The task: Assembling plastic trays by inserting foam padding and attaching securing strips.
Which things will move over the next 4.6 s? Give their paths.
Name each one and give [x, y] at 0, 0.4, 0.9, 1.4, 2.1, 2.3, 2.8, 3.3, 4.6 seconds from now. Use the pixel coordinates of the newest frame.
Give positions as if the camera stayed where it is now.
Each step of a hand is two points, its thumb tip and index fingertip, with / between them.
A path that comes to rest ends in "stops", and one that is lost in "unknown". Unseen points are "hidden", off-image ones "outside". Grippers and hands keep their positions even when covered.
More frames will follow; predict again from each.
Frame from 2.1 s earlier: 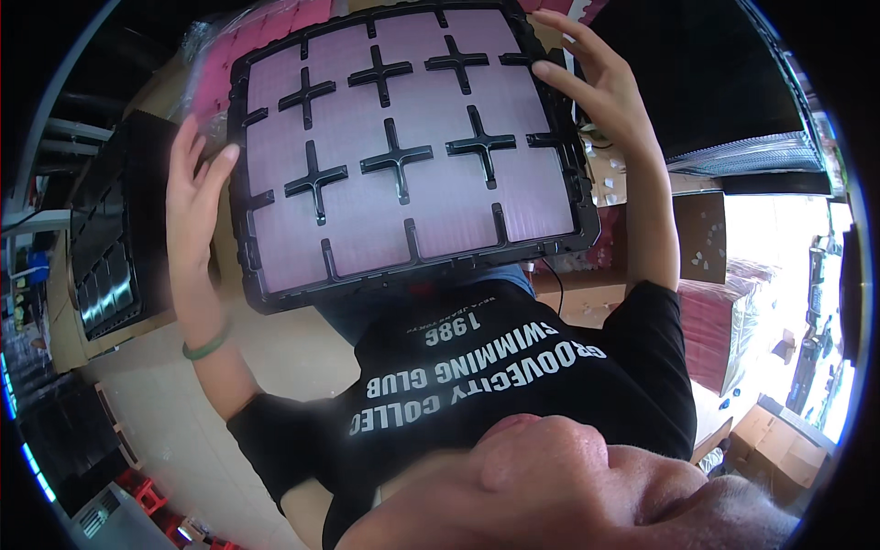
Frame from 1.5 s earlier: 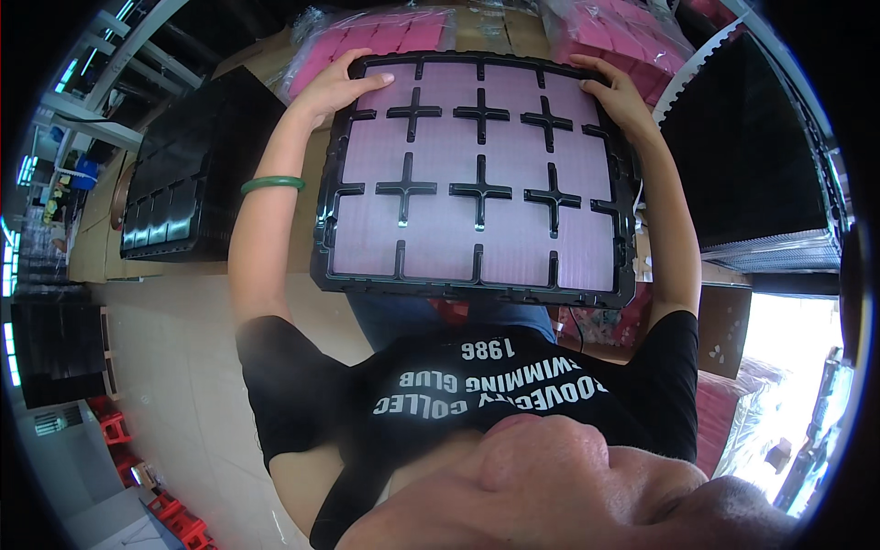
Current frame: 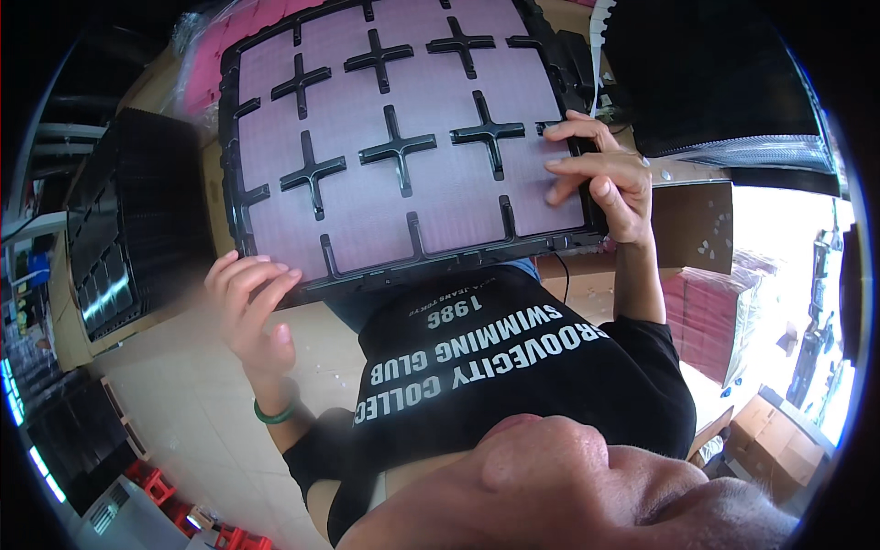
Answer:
black plastic tray lined with pink foam: [392, 121] [392, 121] [392, 121] [392, 121] [392, 121] [397, 116] [369, 117] hidden hidden
left hand: [293, 322]/[290, 272] [304, 318]/[294, 264] [306, 332]/[299, 275] [321, 325]/[304, 274] [239, 235]/[235, 222] [254, 231]/[242, 222] [174, 225]/[184, 200] unknown
right hand: [590, 183]/[550, 167] [585, 185]/[551, 164] [589, 181]/[563, 138] [600, 182]/[570, 142] [652, 201]/[625, 154] [649, 203]/[623, 160] [637, 200]/[613, 166] [650, 194]/[627, 164] [590, 65]/[586, 44]

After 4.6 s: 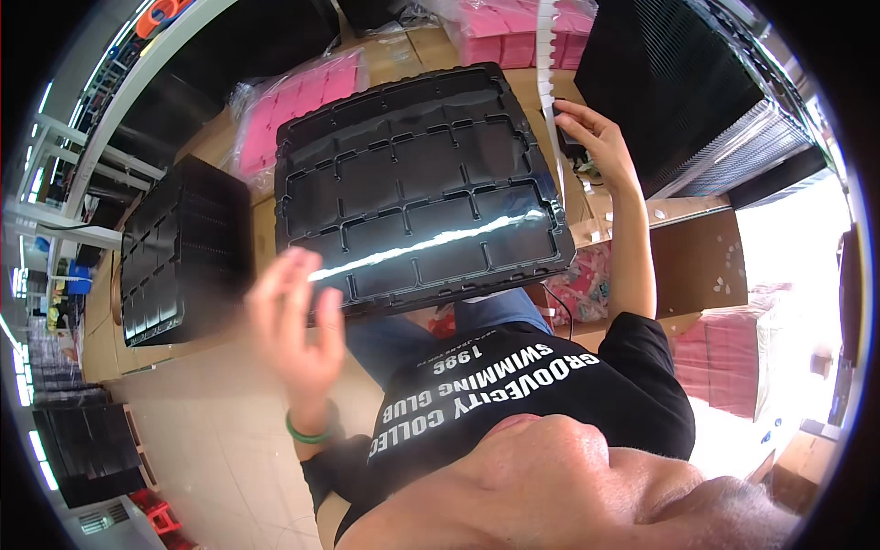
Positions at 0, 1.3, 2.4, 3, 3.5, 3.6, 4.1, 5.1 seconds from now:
white notched adhesive strip: [546, 55] [534, 149] [593, 142] [583, 141] [567, 136] [562, 136] [565, 135] [578, 139]
small white adhesive tab: hidden [553, 221] [571, 239] hidden hidden hidden hidden hidden
left hand: [320, 291]/[310, 261] [476, 269]/[468, 272] [515, 275]/[523, 267] [524, 281]/[517, 261] [543, 281]/[523, 247] [544, 278]/[523, 242] [542, 277]/[519, 242] [456, 302]/[477, 310]
right hand: [562, 121]/[560, 104] [562, 228]/[563, 219] [570, 254]/[580, 232] [534, 229]/[546, 216] [523, 222]/[542, 203] [525, 223]/[538, 200] [522, 217]/[534, 198] [482, 281]/[455, 267]

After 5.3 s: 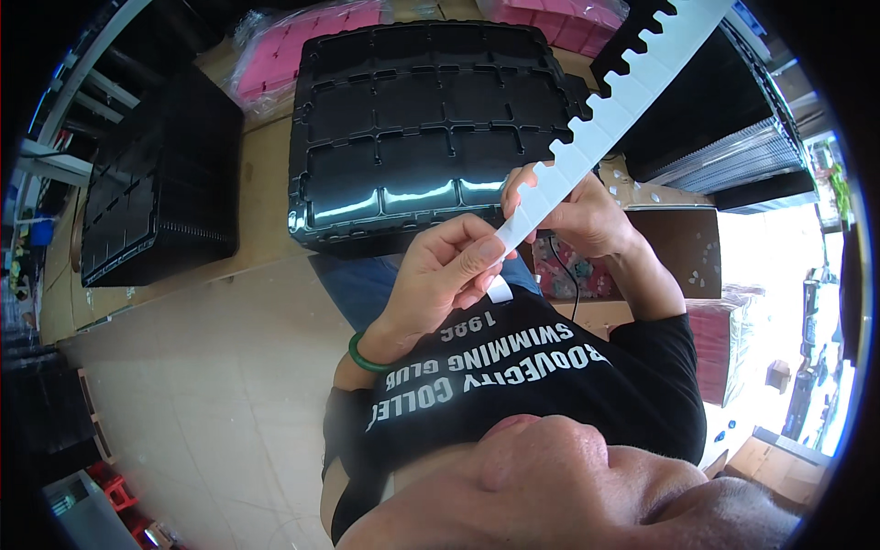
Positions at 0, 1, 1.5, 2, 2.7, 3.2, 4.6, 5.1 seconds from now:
white notched adhesive strip: [622, 107] [585, 146] [586, 150] [577, 150] [583, 153] [625, 162] [644, 155] [625, 144]
small white adhesive tab: hidden [364, 191] [360, 193] [354, 193] [456, 157] hidden hidden hidden
small white adhesive tab: hidden hidden hidden hidden hidden hidden [525, 49] [508, 47]
left hand: [489, 242]/[501, 255] [422, 293]/[426, 295] [429, 295]/[430, 297] [432, 292]/[433, 295] [432, 293]/[434, 293] [470, 295]/[477, 294] [468, 300]/[475, 301] [464, 297]/[471, 301]
right hand: [523, 217]/[502, 201] [365, 176]/[370, 168] [367, 186]/[367, 175] [361, 178]/[361, 170] [470, 148]/[478, 147] [584, 258]/[574, 244] [531, 44]/[536, 44] [536, 39]/[536, 40]

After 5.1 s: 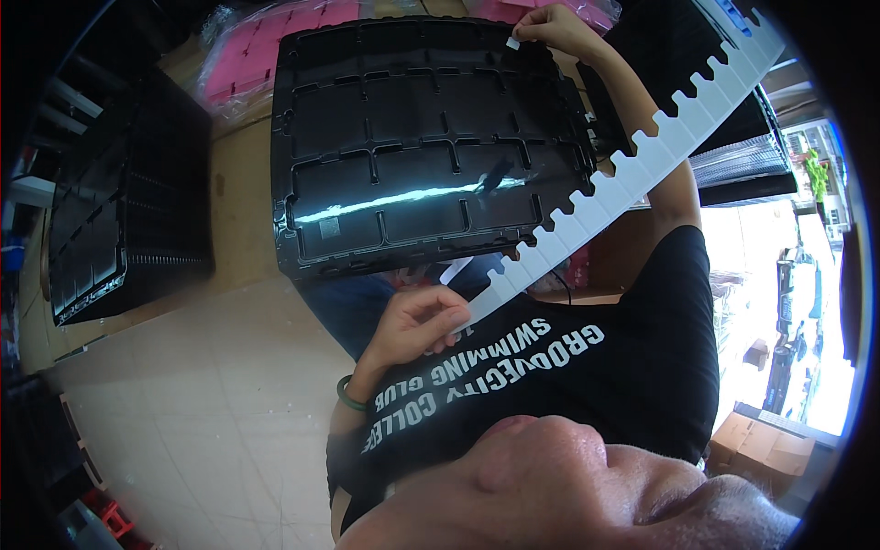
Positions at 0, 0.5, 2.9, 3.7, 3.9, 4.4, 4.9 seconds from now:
white notched adhesive strip: [646, 168] [662, 183] [604, 127] [655, 115] [676, 36] stops
small white adhesive tab: hidden hidden [337, 59] [351, 33] [526, 80] hidden hidden
left hand: [467, 315]/[474, 318] [468, 308]/[474, 312] [422, 304]/[430, 307] [469, 315]/[486, 277] [365, 348]/[380, 298] [272, 65]/[278, 53] [296, 60]/[300, 50]
right hand: [544, 37]/[544, 38] [677, 238]/[674, 227] [324, 23]/[331, 23] [364, 25]/[368, 23] [538, 76]/[538, 78] [682, 259]/[673, 251] [657, 222]/[647, 214]

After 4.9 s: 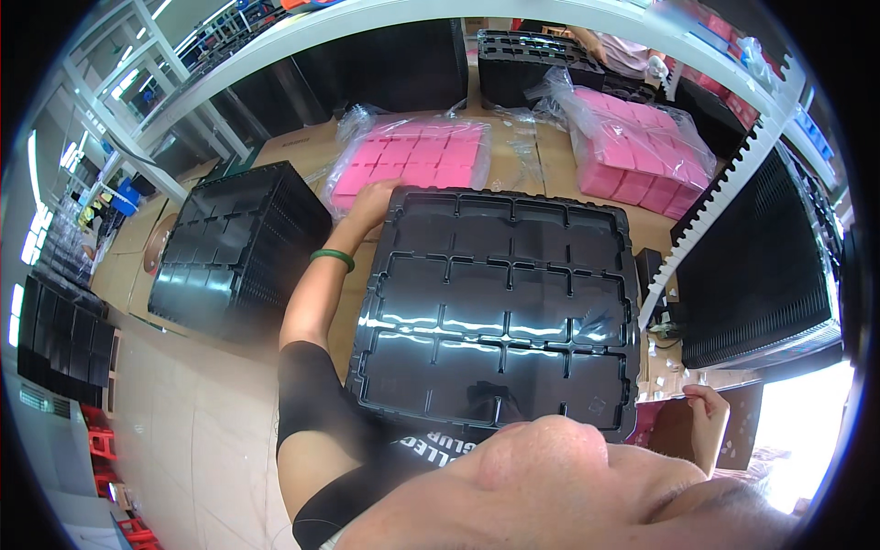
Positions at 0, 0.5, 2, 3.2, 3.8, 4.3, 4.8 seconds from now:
pink slotted foam sheet: [413, 158] [413, 158] [513, 120] [494, 268] [498, 294] [506, 303] [504, 304]
left hand: [400, 195]/[405, 185] [402, 198]/[404, 194] [511, 99]/[505, 96] [373, 352]/[406, 333] [363, 357]/[396, 337] [367, 395]/[398, 366] [364, 393]/[386, 389]
right hand: [698, 398]/[689, 390] [680, 395]/[671, 388] [550, 100]/[554, 81] [630, 356]/[620, 339] [620, 389]/[613, 372] [629, 409]/[620, 388] [609, 411]/[613, 400]

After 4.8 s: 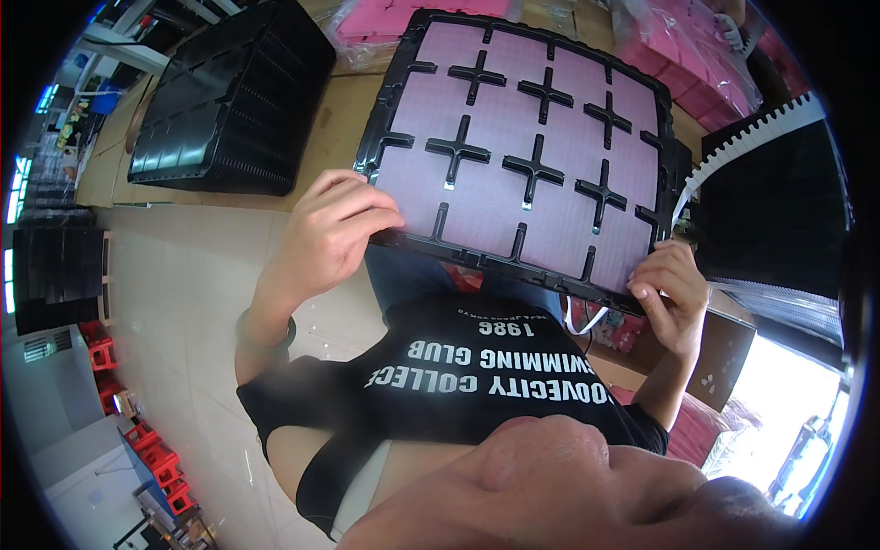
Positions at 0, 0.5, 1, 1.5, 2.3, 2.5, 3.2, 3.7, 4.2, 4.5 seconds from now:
left hand: [363, 223]/[389, 217] [452, 40]/[419, 10] [446, 31]/outside [453, 31]/[442, 18] [611, 87]/[617, 78] [607, 95]/[606, 86] [625, 112]/[621, 97] [613, 72]/[609, 59] [421, 43]/[426, 33] [396, 205]/[403, 186]
right hand: [632, 288]/[638, 277] [632, 93]/[660, 66] [633, 80]/[647, 54] [650, 106]/[657, 80] [641, 89]/[641, 83] [643, 88]/[645, 82] [650, 87]/[652, 70] [646, 99]/[636, 91] [663, 107]/[648, 97] [645, 263]/[627, 248]

